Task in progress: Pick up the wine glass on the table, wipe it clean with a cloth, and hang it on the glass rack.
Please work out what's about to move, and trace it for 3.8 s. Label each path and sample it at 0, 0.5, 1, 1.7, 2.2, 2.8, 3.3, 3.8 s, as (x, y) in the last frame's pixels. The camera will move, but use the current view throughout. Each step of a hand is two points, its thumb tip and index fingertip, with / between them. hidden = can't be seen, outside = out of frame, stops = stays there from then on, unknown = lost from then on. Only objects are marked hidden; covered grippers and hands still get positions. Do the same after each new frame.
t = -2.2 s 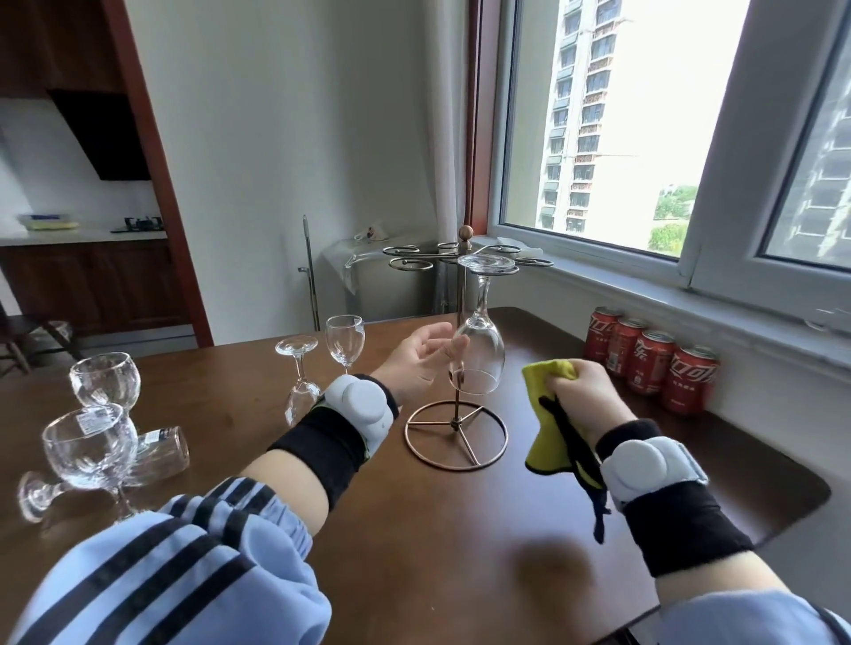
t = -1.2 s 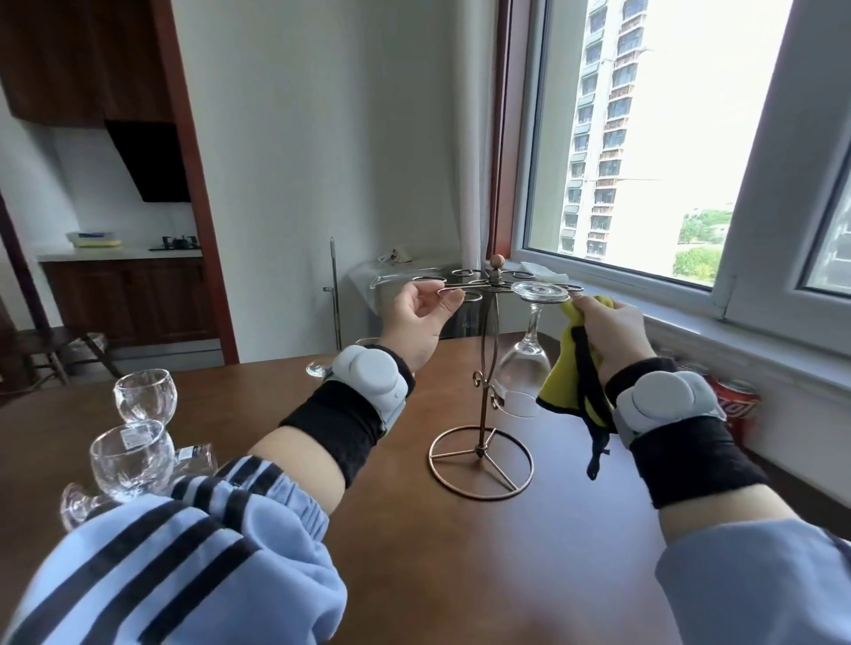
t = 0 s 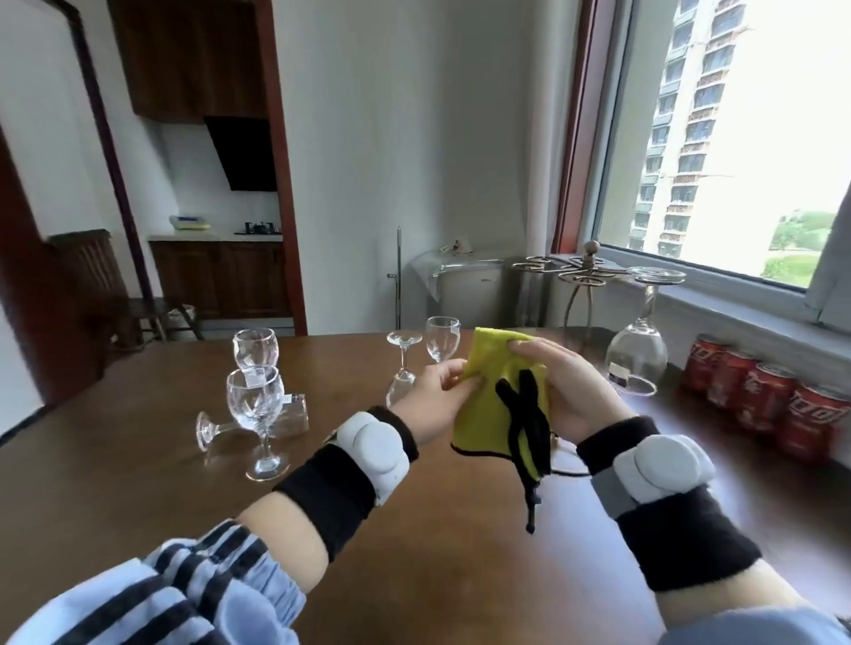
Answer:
yellow cloth with black trim: (503, 399) (382, 439) (353, 425) (347, 413) (354, 413) (349, 363) (345, 303) (372, 330)
clear wine glass with label: (271, 420) (271, 420) (271, 420) (289, 414) (289, 408) (210, 350) (320, 312) (367, 344)
left hand: (481, 374)/(487, 375) (361, 384)/(361, 386) (197, 370)/(209, 371) (259, 425)/(259, 404) (243, 416)/(245, 418) (196, 372)/(195, 378) (308, 343)/(310, 364) (358, 372)/(352, 404)
right hand: (508, 346)/(496, 352) (393, 393)/(380, 408) (356, 389)/(361, 397) (343, 380)/(353, 387) (354, 381)/(361, 384) (347, 335)/(352, 333) (410, 276)/(339, 274) (387, 292)/(371, 286)

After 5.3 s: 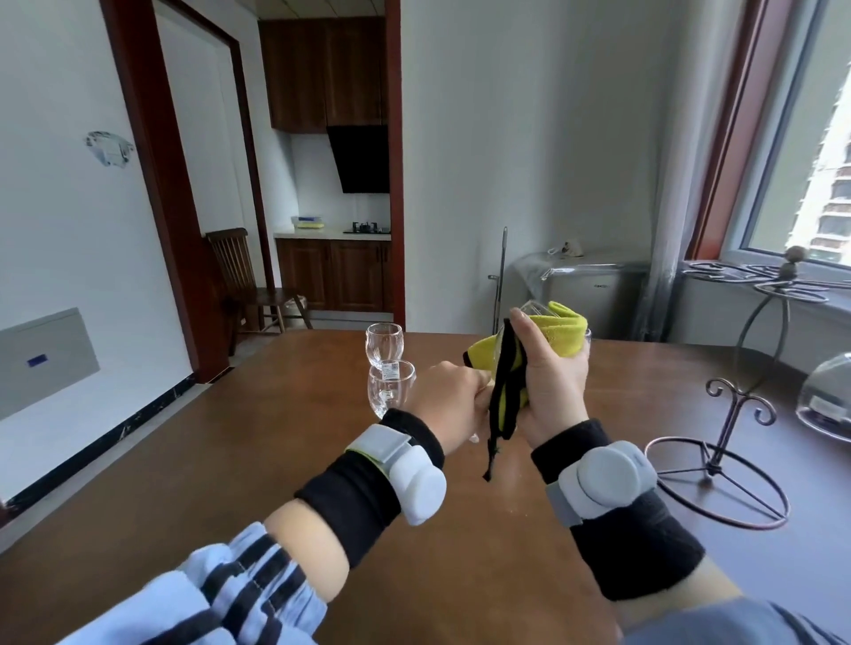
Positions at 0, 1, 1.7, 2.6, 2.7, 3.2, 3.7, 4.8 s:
yellow cloth with black trim: (524, 348) (508, 352) (514, 364) (468, 380) (459, 384) (442, 399) (466, 440) (476, 422)
clear wine glass with label: (516, 366) (511, 355) (530, 332) (452, 350) (446, 350) (432, 334) (461, 336) (456, 324)
left hand: (492, 378)/(485, 400) (491, 396)/(477, 427) (509, 424)/(500, 397) (490, 336)/(470, 332) (487, 333)/(465, 338) (468, 314)/(459, 322) (495, 325)/(500, 336) (488, 319)/(484, 314)
right hand: (512, 313)/(542, 310) (468, 345)/(480, 342) (482, 345)/(504, 372) (447, 384)/(458, 407) (428, 385)/(438, 404) (412, 417)/(426, 413) (452, 380)/(459, 417) (506, 377)/(472, 382)

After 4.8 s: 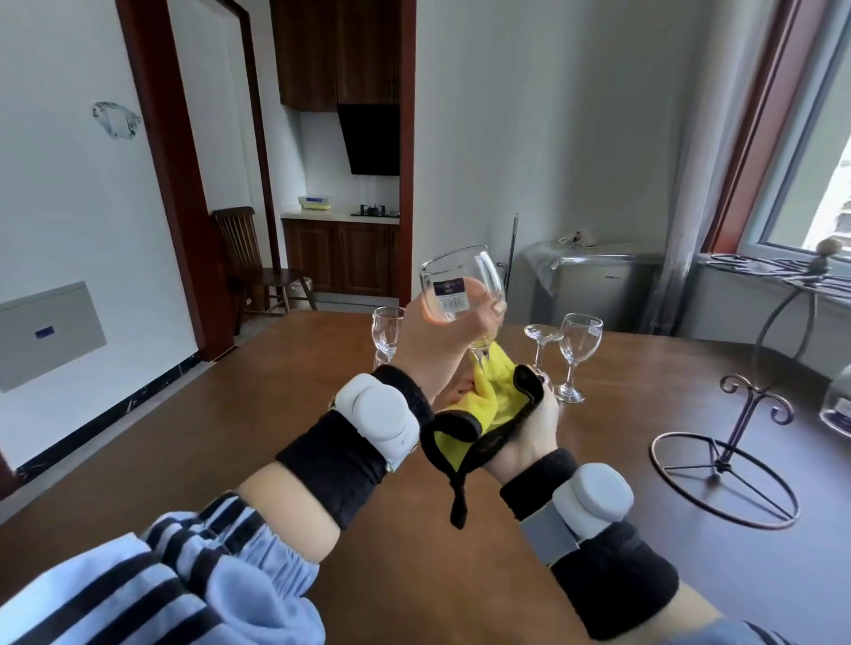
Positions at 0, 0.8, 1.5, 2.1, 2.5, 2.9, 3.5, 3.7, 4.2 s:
yellow cloth with black trim: (484, 410) (484, 404) (512, 364) (509, 369) (512, 371) (570, 320) (518, 376) (519, 385) (516, 393)
clear wine glass with label: (468, 309) (470, 345) (476, 356) (499, 358) (500, 354) (492, 369) (498, 369) stops
left hand: (504, 304)/(498, 298) (507, 311)/(491, 339) (517, 308)/(500, 324) (486, 294)/(496, 316) (507, 324)/(513, 334) (533, 351)/(510, 346) (511, 403)/(513, 328) (515, 408)/(518, 329) (506, 405)/(491, 356)
right hand: (517, 365)/(482, 369) (523, 351)/(481, 350) (539, 318)/(484, 307) (478, 349)/(473, 336) (493, 354)/(482, 357) (614, 296)/(543, 299) (496, 374)/(509, 406) (502, 379)/(503, 405) (495, 377)/(494, 405)

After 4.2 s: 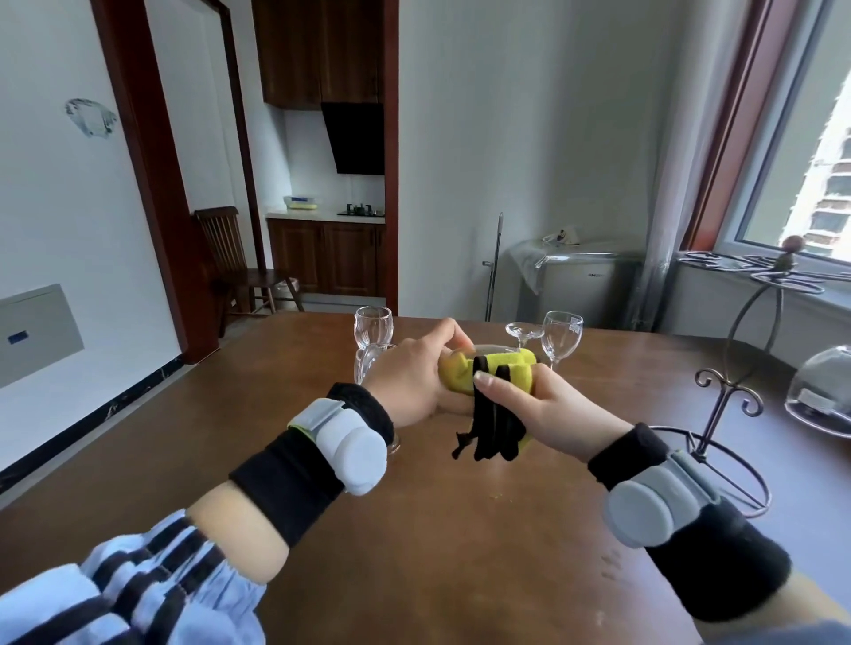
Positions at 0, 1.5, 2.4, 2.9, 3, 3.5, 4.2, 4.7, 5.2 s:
yellow cloth with black trim: (492, 391) (503, 373) (470, 384) (469, 369) (467, 368) (458, 375) (465, 376) (465, 372) (458, 380)
clear wine glass with label: (479, 372) (470, 342) (433, 348) (426, 325) (422, 318) (418, 319) (425, 331) (426, 316) (422, 327)
left hand: (484, 403)/(468, 355) (437, 326)/(429, 358) (443, 312)/(466, 327) (448, 297)/(476, 317) (447, 290)/(469, 303) (439, 290)/(465, 304) (429, 293)/(460, 310) (437, 297)/(448, 293) (434, 298)/(455, 313)
right hand: (471, 376)/(471, 403) (513, 323)/(485, 343) (462, 339)/(438, 347) (464, 313)/(440, 333) (468, 304)/(436, 310) (452, 323)/(423, 328) (461, 320)/(434, 346) (476, 314)/(437, 311) (458, 327)/(427, 321)

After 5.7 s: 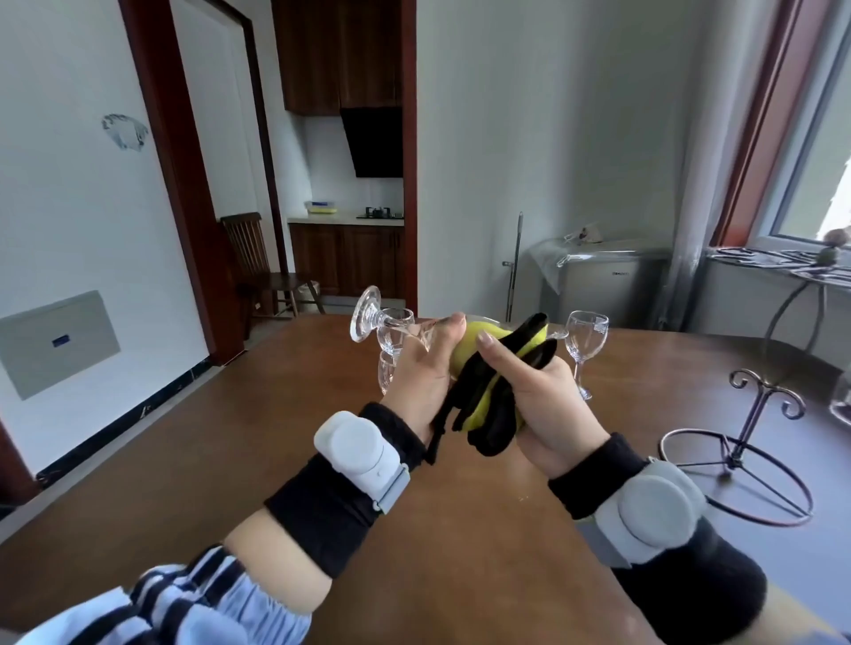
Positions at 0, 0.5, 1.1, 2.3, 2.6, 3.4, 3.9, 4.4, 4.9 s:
yellow cloth with black trim: (489, 380) (500, 359) (489, 382) (519, 404) (515, 411) (523, 393) (505, 394) (488, 455) (542, 352)
clear wine glass with label: (447, 340) (453, 332) (441, 325) (428, 341) (430, 355) (427, 353) (458, 357) (481, 372) (503, 414)
left hand: (468, 310)/(468, 330) (461, 300)/(482, 323) (484, 328)/(458, 310) (439, 316)/(435, 313) (449, 333)/(439, 330) (457, 337)/(435, 324) (492, 359)/(466, 340) (514, 391)/(505, 363) (521, 432)/(524, 386)
right hand: (483, 333)/(465, 351) (501, 323)/(480, 356) (518, 327)/(469, 342) (539, 365)/(508, 358) (544, 369)/(524, 363) (567, 384)/(521, 346) (544, 343)/(497, 334) (502, 390)/(467, 401) (566, 303)/(536, 310)

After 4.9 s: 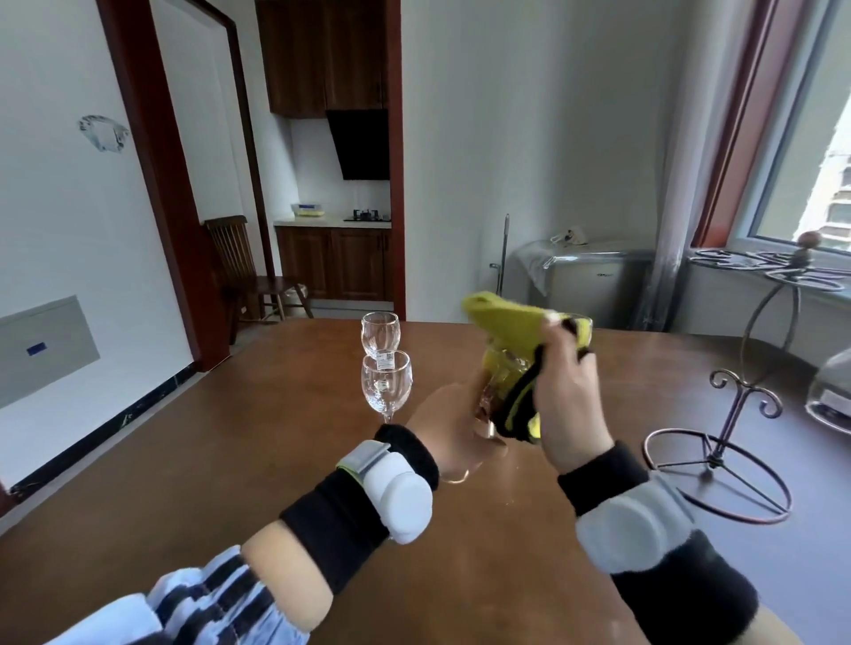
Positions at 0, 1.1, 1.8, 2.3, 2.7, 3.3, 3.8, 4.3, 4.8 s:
yellow cloth with black trim: (521, 356) (664, 347) outside outside outside outside outside outside outside
clear wine glass with label: (484, 419) (576, 402) (823, 365) (811, 346) (780, 335) (772, 343) (812, 353) (827, 372) (831, 363)
clear wine glass with label: (832, 384) (832, 384) (832, 384) (832, 384) (832, 384) (832, 384) (832, 384) (832, 384) outside
left hand: (502, 437)/(505, 390) (617, 419)/(602, 388) outside/(819, 349) outside/(785, 334) (825, 366)/(761, 334) (814, 381)/(768, 335) outside/(802, 340) outside/(809, 350) (740, 264)/(730, 254)
right hand: (543, 307)/(515, 314) (599, 306)/(659, 308) outside outside (844, 300)/(849, 296) (838, 284)/(838, 278) (849, 283)/outside outside outside

